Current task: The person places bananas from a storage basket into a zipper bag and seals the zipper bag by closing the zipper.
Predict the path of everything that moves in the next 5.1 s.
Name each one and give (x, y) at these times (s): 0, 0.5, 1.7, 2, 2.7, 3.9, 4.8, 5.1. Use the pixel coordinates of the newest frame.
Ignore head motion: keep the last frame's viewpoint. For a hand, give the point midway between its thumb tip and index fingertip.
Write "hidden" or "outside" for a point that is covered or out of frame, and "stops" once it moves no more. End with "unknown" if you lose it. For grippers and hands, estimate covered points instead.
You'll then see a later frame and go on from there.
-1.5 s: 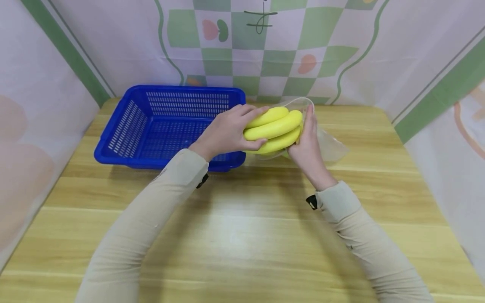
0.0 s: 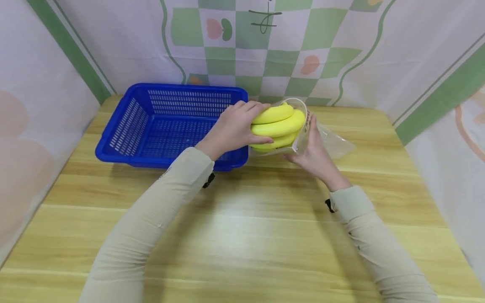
yellow banana bunch: (277, 126) (280, 127) (276, 124) (279, 123) (284, 123) (291, 121) (299, 121) (301, 122)
yellow banana bunch: (269, 143) (269, 143) (269, 143) (269, 143) (269, 143) (269, 143) (269, 143) (283, 134)
left hand: (283, 125) (284, 127) (265, 100) (269, 102) (276, 106) (284, 106) (293, 116) (281, 108)
right hand: (307, 134) (302, 129) (301, 132) (303, 130) (305, 129) (307, 127) (299, 125) (304, 123)

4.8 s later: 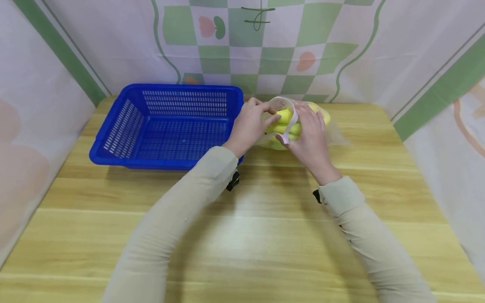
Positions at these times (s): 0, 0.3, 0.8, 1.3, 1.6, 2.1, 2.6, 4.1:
yellow banana bunch: (294, 120) (296, 120) (298, 129) (312, 128) (308, 130) (308, 141) (305, 137) (307, 137)
yellow banana bunch: (276, 140) (275, 133) (275, 119) (282, 107) (276, 111) (272, 133) stops
clear zipper bag: (299, 125) (297, 125) (293, 124) (301, 112) (299, 111) (297, 122) (293, 120) (293, 120)
left hand: (288, 114) (276, 106) (264, 106) (258, 98) (258, 87) (253, 82) (249, 85) (257, 88)
right hand: (295, 123) (299, 121) (317, 109) (341, 81) (346, 73) (351, 72) (368, 73) (347, 48)

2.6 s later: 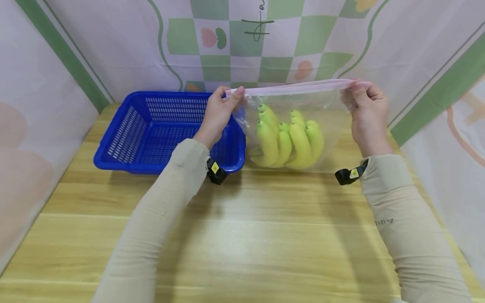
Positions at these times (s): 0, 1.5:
right hand: (362, 82) (342, 58)

